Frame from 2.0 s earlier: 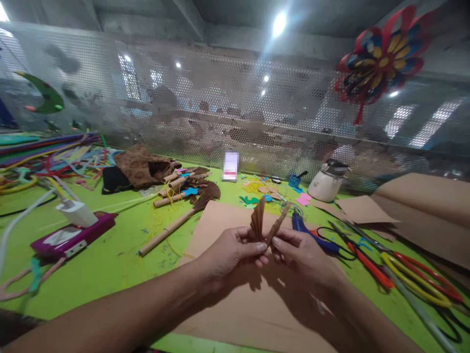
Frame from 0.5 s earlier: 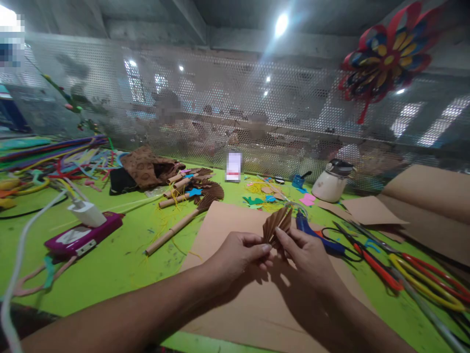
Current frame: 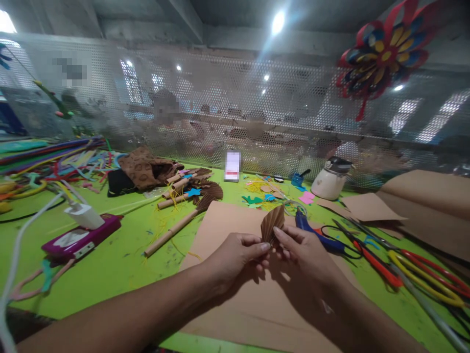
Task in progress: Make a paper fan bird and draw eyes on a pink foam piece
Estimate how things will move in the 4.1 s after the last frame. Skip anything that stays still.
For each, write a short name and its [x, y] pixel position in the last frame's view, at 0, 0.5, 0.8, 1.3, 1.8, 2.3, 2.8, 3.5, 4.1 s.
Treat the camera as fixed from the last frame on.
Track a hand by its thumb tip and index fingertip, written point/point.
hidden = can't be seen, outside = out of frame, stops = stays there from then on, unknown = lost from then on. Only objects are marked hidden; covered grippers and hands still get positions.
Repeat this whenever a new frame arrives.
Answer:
small brown pleated paper fan: [269, 226] [266, 219] [270, 224] [272, 227] [277, 233] [278, 234] [268, 240] [292, 222] [298, 222]
small brown pleated paper fan: [278, 221] [275, 216] [279, 221] [286, 223] [287, 229] [287, 230] [274, 234] [301, 216] [310, 215]
brown paper tube with pleated fan tail: [184, 223] [184, 223] [184, 223] [184, 223] [184, 223] [185, 224] [171, 191] [271, 222] [280, 224]
left hand: [275, 247]/[274, 257] [272, 242]/[272, 251] [274, 247]/[276, 258] [277, 249]/[274, 261] [272, 262]/[275, 271] [186, 227]/[174, 233] [169, 208]/[156, 203] [272, 245]/[268, 244] [276, 234]/[278, 246]
right hand: [274, 230]/[274, 246] [270, 234]/[269, 242] [269, 233]/[273, 247] [276, 232]/[275, 240] [263, 242]/[270, 247] [267, 245]/[273, 247] [259, 252]/[263, 253] [281, 229]/[291, 236] [284, 229]/[278, 226]

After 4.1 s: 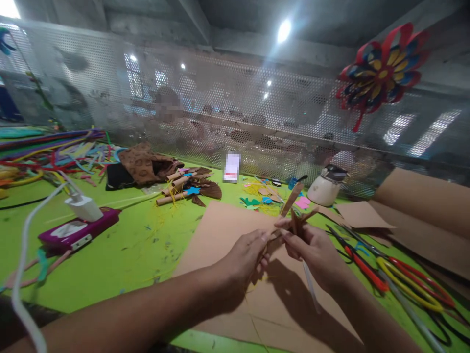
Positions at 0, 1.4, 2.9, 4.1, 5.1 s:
small brown pleated paper fan: [295, 225] [250, 199] [257, 202] [261, 202] [262, 201]
brown paper tube with pleated fan tail: [278, 226] [250, 218] [257, 218] [267, 219] [267, 216]
blue hot glue gun: [307, 238] [307, 238] [337, 231] [307, 245] [307, 252]
left hand: [273, 235]/[275, 247] [252, 216]/[256, 220] [255, 220]/[261, 226] [265, 226]/[262, 238] [265, 224]/[264, 233]
right hand: [282, 230]/[276, 227] [304, 224]/[306, 229] [341, 246]/[318, 248] [307, 260]/[295, 258] [305, 272]/[299, 265]

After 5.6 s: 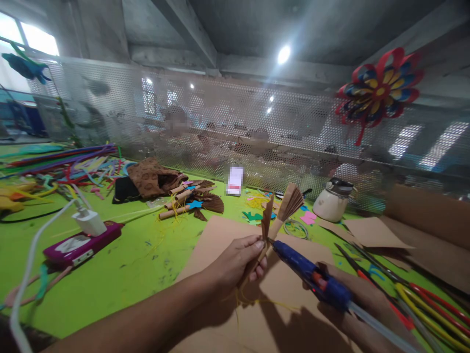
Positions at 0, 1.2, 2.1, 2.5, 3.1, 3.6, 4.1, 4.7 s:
blue hot glue gun: [314, 276] [315, 281] [314, 285] [317, 283] [316, 283] [314, 284] [317, 277] [314, 283]
right hand: [317, 300]/[311, 292] [323, 303]/[318, 290] [321, 304]/[322, 302] [322, 302]/[325, 303] [321, 302]/[328, 305] [320, 305]/[325, 303] [321, 297]/[328, 300] [320, 305]/[324, 305]

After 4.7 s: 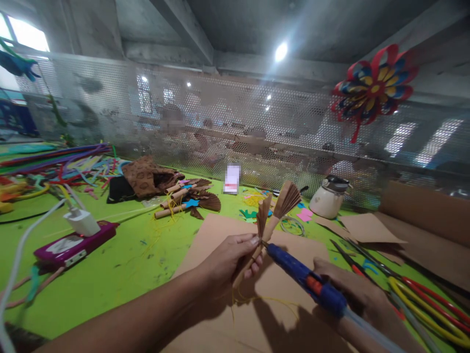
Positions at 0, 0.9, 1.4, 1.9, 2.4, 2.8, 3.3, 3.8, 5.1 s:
blue hot glue gun: [307, 279] [307, 283] [305, 282] [310, 284] [311, 283] [309, 287] [314, 285] [330, 274] [326, 245]
left hand: [262, 239]/[263, 256] [266, 240]/[264, 259] [266, 238]/[265, 260] [266, 240]/[267, 261] [266, 239]/[268, 261] [266, 239]/[267, 260] [266, 239]/[268, 260] [265, 236]/[265, 260] [260, 231]/[256, 246]
right hand: [313, 300]/[317, 301] [311, 301]/[319, 302] [316, 300]/[314, 296] [315, 303]/[320, 303] [322, 299]/[324, 300] [321, 305]/[321, 299] [318, 303]/[326, 307] [325, 298]/[322, 280] [319, 254]/[323, 256]

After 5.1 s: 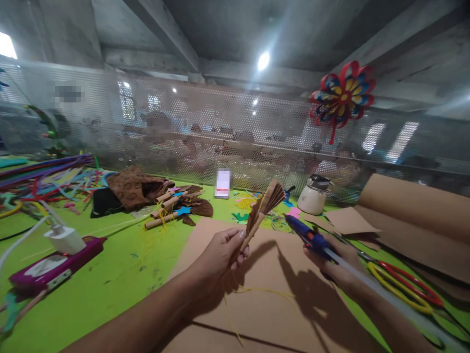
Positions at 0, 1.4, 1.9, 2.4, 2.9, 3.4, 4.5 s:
small brown pleated paper fan: [254, 215] [265, 227] hidden hidden hidden hidden [264, 226]
small brown pleated paper fan: hidden hidden [287, 233] [289, 234] [285, 232] [287, 241] [290, 243]
brown paper tube with pleated fan tail: [254, 227] [261, 234] [259, 233] [263, 236] [264, 236] [261, 232] [264, 252]
blue hot glue gun: [312, 239] [272, 259] stops
left hand: [252, 232]/[248, 247] [257, 247]/[260, 241] [255, 247]/[260, 239] [258, 251]/[263, 244] [259, 249]/[262, 252] [258, 243]/[259, 252] [258, 251]/[267, 262]
right hand: [306, 248]/[310, 250] [267, 240]/[270, 227] [269, 238]/[272, 244] [271, 238]/[275, 247] [271, 238]/[276, 250] [273, 238]/[276, 248] [269, 243]/[271, 250]

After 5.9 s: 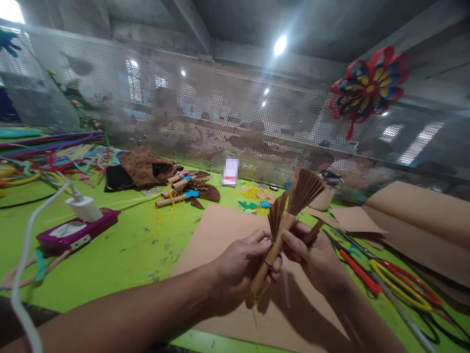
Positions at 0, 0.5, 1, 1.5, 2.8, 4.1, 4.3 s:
small brown pleated paper fan: [312, 233] [309, 237] [307, 234] [299, 235] [298, 236] [292, 236] [290, 235]
brown paper tube with pleated fan tail: [277, 246] [277, 242] [276, 243] [277, 242] [275, 242] [273, 239] [273, 238]
left hand: [273, 241]/[278, 244] [273, 240]/[279, 243] [271, 243]/[280, 242] [275, 246]/[279, 243] [271, 243]/[273, 247] [276, 257]/[281, 260] [273, 254]/[278, 256]
right hand: [282, 235]/[274, 231] [280, 236]/[277, 238] [280, 236]/[277, 237] [279, 236]/[281, 242] [275, 238]/[282, 249] [269, 237]/[283, 249] [268, 235]/[281, 247]

